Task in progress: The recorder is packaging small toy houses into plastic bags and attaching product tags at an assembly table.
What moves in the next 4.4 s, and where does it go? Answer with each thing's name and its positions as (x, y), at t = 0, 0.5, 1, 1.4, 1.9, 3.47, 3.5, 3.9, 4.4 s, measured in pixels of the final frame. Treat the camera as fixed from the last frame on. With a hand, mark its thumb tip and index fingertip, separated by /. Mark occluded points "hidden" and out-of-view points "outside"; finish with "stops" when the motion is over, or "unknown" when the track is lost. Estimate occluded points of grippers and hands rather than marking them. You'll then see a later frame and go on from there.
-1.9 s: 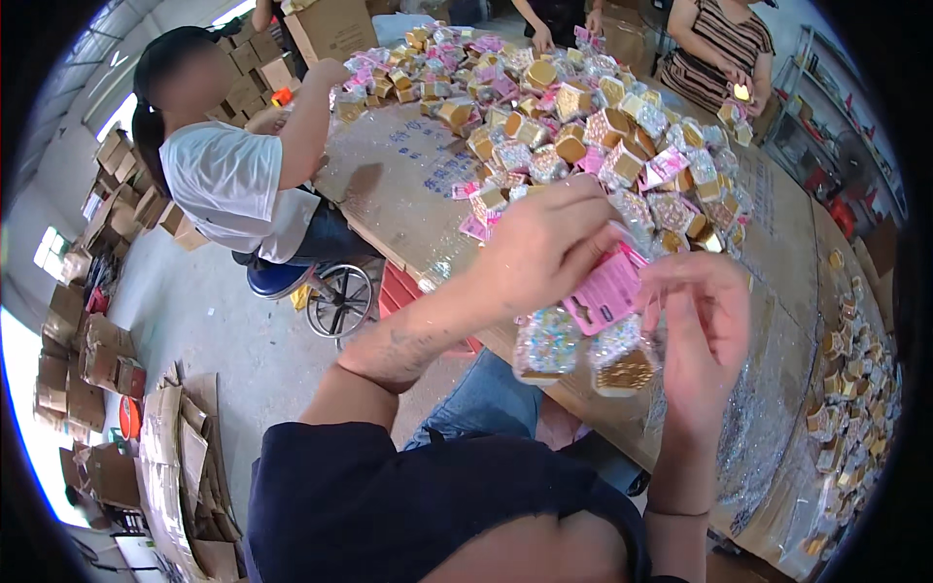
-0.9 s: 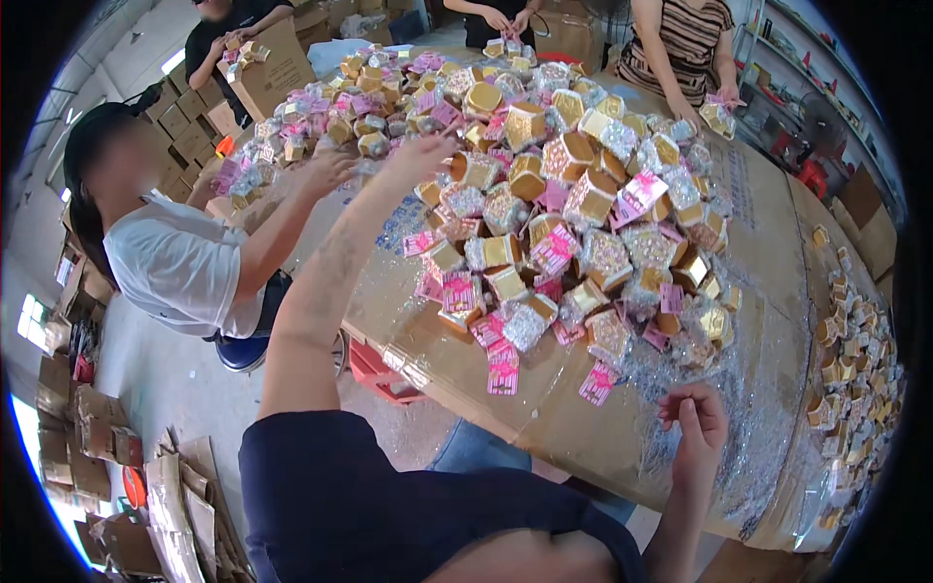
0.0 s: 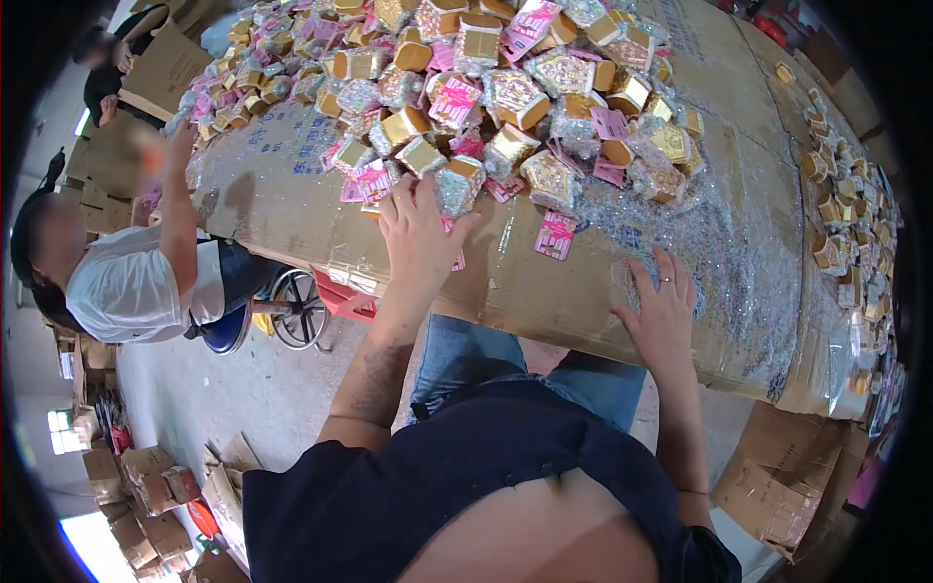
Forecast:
glittery toy house with pink tag: (458, 185) (528, 206) (585, 240) (486, 243) (495, 234) hidden hidden (483, 267) (458, 243)
glittery toy house with pink tag: (574, 128) (574, 128) (574, 128) (574, 128) (561, 145) (606, 214) (602, 223) (570, 252) (585, 287)
left hand: (466, 218)/(427, 175) (506, 225)/(488, 179) (517, 266)/(517, 252) (472, 249)/(526, 252) (494, 251)/(532, 238) (500, 239)/(545, 235) (493, 233)/(545, 230) (547, 290)/(559, 283) (511, 270)/(518, 265)
right hand: (624, 310)/(638, 263) (582, 275)/(615, 207) (585, 249)/(599, 190) (568, 189)/(576, 166) (600, 120)/(591, 113) (606, 246)/(600, 163) (604, 256)/(591, 172) (594, 287)/(548, 208) (601, 305)/(571, 235)

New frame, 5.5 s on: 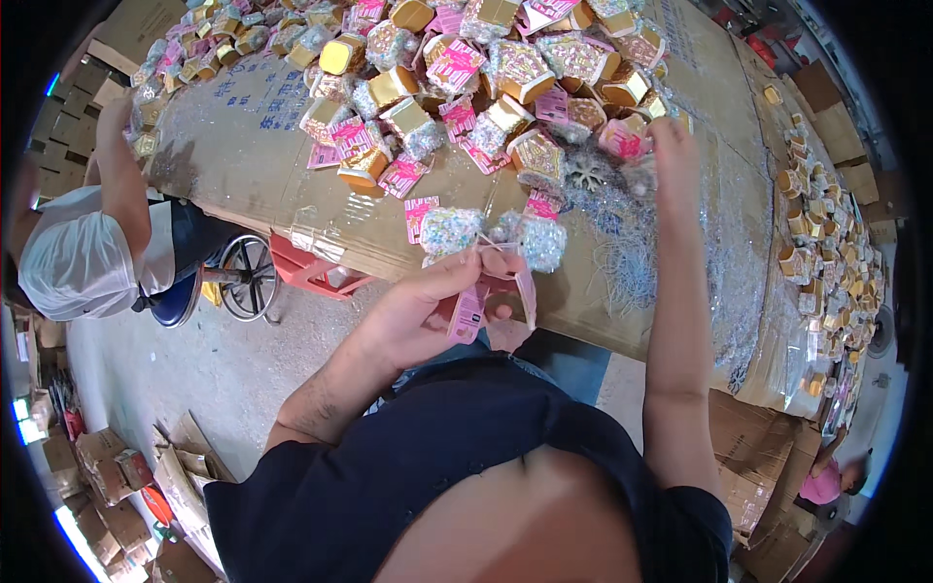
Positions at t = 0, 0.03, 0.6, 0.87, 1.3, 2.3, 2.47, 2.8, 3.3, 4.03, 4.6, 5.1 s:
glittery toy house with pink tag: (450, 230) (451, 231) (473, 216) (473, 225) (411, 207) (445, 197) (435, 197) hidden hidden hidden hidden hidden
glittery toy house with pink tag: (536, 242) (539, 240) (564, 247) (552, 216) (529, 163) (539, 150) (542, 157) (519, 153) hidden hidden hidden hidden
glittery toy house with pink tag: (639, 175) (647, 176) (586, 209) hidden hidden hidden hidden hidden hidden hidden hidden hidden
glittery toy house with pink tag: (583, 117) (583, 117) (583, 117) (583, 117) (586, 140) (591, 202) (586, 222) (565, 239) (479, 181) (440, 305) hidden hidden
glittery toy house with pink tag: hidden hidden hidden hidden hidden (575, 92) (575, 92) (575, 92) (574, 114) (572, 145) hidden hidden
bunch of glittery houses with pink tags: hidden hidden hidden hidden hidden hidden hidden hidden hidden hidden (489, 183) (522, 246)
left hand: (474, 251)/(512, 263) (475, 248)/(512, 261) (494, 213)/(551, 216) (496, 219)/(552, 238) (443, 201)/(474, 208) (472, 180)/(512, 192) (465, 191)/(498, 206) (442, 192)/(469, 206) (334, 159)/(387, 166) (380, 129)/(425, 175) (496, 189)/(511, 214) (522, 257)/(514, 259)
right hand: (648, 127)/(647, 130) (655, 123)/(652, 127) (580, 170)/(579, 164) (551, 221)/(553, 209) (579, 139)/(580, 111) (628, 239)/(628, 166) (625, 258)/(626, 185) (604, 270)/(600, 206) (551, 94)/(553, 73) (600, 67)/(567, 57) (520, 231)/(512, 202) (644, 250)/(649, 240)

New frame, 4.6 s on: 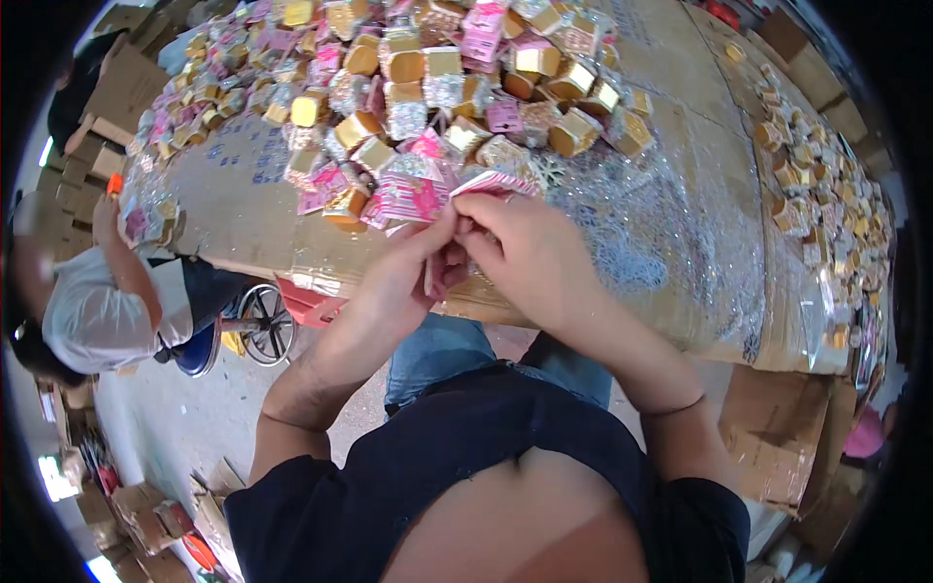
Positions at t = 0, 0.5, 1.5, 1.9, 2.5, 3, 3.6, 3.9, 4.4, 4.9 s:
bunch of glittery houses with pink tags: (437, 201) (483, 252) (482, 229) (480, 220) (478, 229) (532, 259) (523, 293) (533, 299) (547, 294) (544, 296)
thin pale string: hidden hidden (627, 227) (629, 219) (612, 215) (615, 200) (650, 184) (625, 208) (543, 270) (541, 251)
left hand: (445, 205)/(465, 225) (482, 261)/(480, 265) (436, 182)/(447, 184) (439, 174)/(456, 167) (444, 180)/(465, 173) (485, 198)/(503, 197) (491, 246)/(493, 242) (525, 250)/(516, 259) (547, 256)/(526, 271) (538, 248)/(527, 254)
right hand: (472, 238)/(461, 213) (624, 234)/(627, 223) (638, 223)/(639, 227) (640, 211)/(643, 216) (620, 218)/(618, 216) (633, 210)/(628, 205) (658, 192)/(655, 186) (647, 214)/(632, 205) (561, 284)/(559, 267) (581, 282)/(564, 256)

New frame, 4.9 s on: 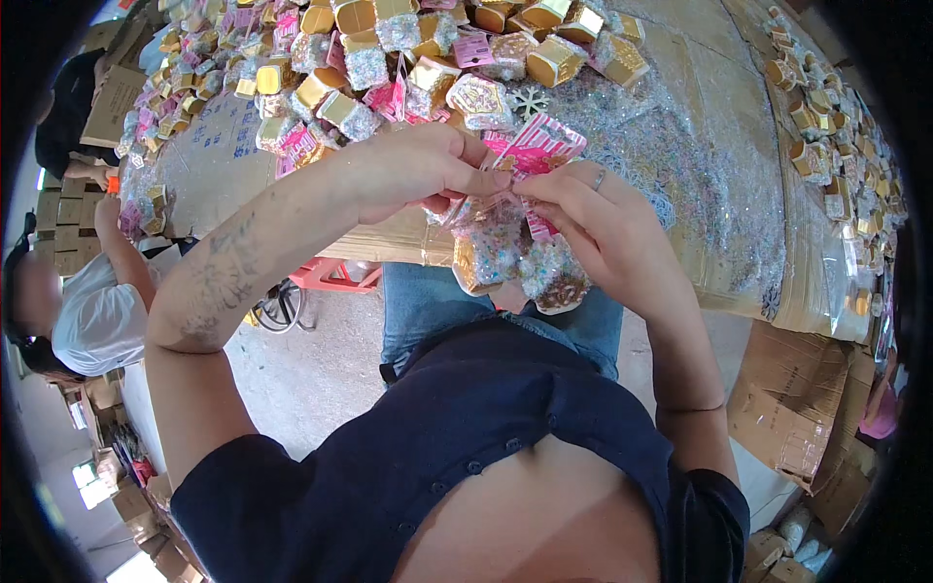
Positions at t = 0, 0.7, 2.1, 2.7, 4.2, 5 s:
bunch of glittery houses with pink tags: (519, 238) (507, 238) (488, 223) (496, 231) (518, 252) (510, 218)
left hand: (510, 184)/(503, 193) (495, 195)/(498, 177) (469, 173)/(474, 154) (475, 184)/(479, 167) (499, 236)/(505, 214) (481, 197)/(475, 184)
right hand: (559, 220)/(534, 189) (529, 188)/(488, 131) (511, 197)/(494, 156) (519, 203)/(506, 186) (540, 228)/(537, 223) (538, 198)/(509, 188)

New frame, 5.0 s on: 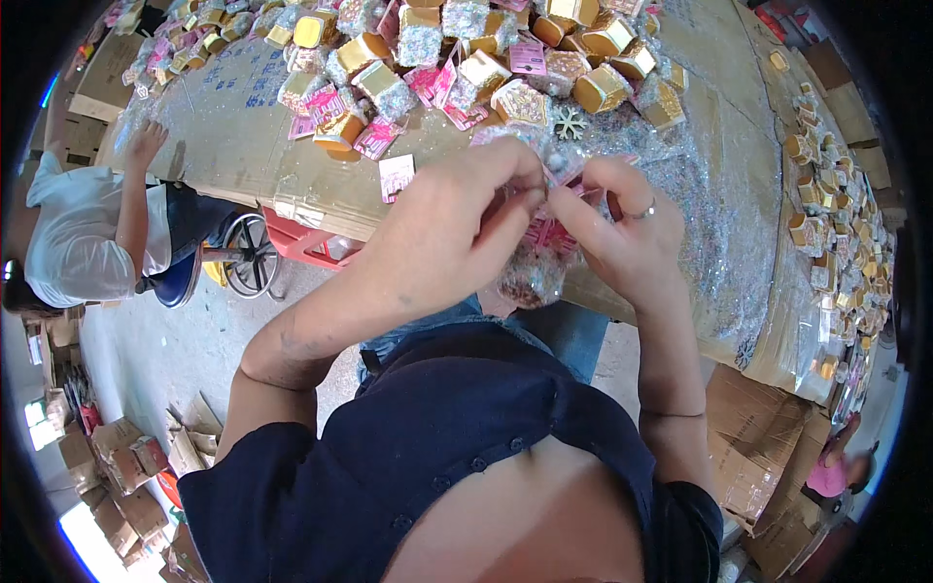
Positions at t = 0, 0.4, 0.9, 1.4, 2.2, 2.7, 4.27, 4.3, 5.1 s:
bunch of glittery houses with pink tags: (539, 233) (530, 230) (530, 230) (520, 214) (505, 182) (550, 126) stops
thin pale string: hidden (531, 173) (536, 164) (552, 149) (533, 161) (518, 173) hidden hidden hidden
left hand: (525, 208)/(521, 194) (511, 165)/(520, 151) (508, 170)/(526, 151) (520, 137)/(525, 133) (507, 104)/(515, 108) (495, 103)/(501, 107) (493, 136)/(492, 127) (493, 139)/(492, 131) (397, 262)/(400, 259)
right hand: (570, 219)/(551, 205) (564, 201)/(545, 186) (566, 194)/(547, 181) (580, 167)/(562, 162) (593, 176)/(575, 165) (564, 203)/(550, 192) (671, 296)/(683, 292) (676, 309)/(685, 305) (537, 320)/(547, 312)

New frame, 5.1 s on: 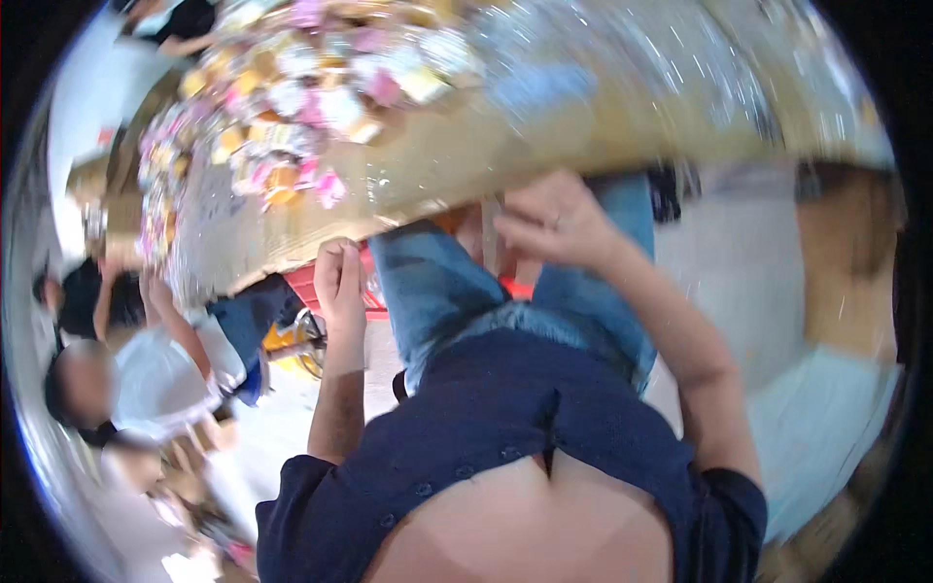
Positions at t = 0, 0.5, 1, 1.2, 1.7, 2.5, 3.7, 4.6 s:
thin pale string: hidden (397, 371) (414, 405) (418, 381) (444, 344) (433, 365) hidden hidden
left hand: (356, 252)/(357, 249) (453, 441)/(455, 432) (385, 437)/(388, 423) (381, 421)/(388, 412) (405, 336)/(409, 323) (402, 380)/(399, 364) (437, 225)/(448, 224) (369, 286)/(367, 287)
right hand: (512, 234)/(518, 222) (475, 254)/(471, 250) (486, 204)/(490, 205) (451, 141)/(455, 140) (468, 151)/(458, 142) (514, 188)/(519, 178) (408, 40)/(388, 27) (360, 285)/(346, 275)

